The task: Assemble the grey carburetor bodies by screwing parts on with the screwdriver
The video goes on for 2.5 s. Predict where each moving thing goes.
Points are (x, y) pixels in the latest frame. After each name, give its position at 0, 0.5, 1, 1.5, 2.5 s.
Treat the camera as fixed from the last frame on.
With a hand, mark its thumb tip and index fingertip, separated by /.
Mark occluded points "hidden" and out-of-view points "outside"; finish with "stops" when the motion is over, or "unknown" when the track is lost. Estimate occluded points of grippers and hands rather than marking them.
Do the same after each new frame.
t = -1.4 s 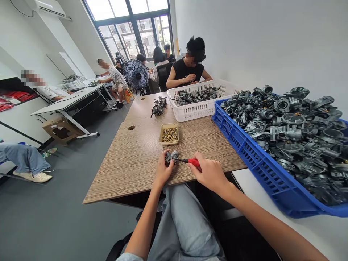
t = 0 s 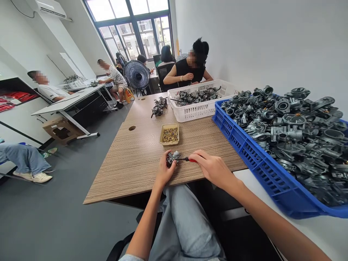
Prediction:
right hand: (202, 161)/(189, 159) (201, 162)/(189, 160) (203, 167)/(187, 164) (202, 167)/(188, 164) (192, 168)/(194, 167)

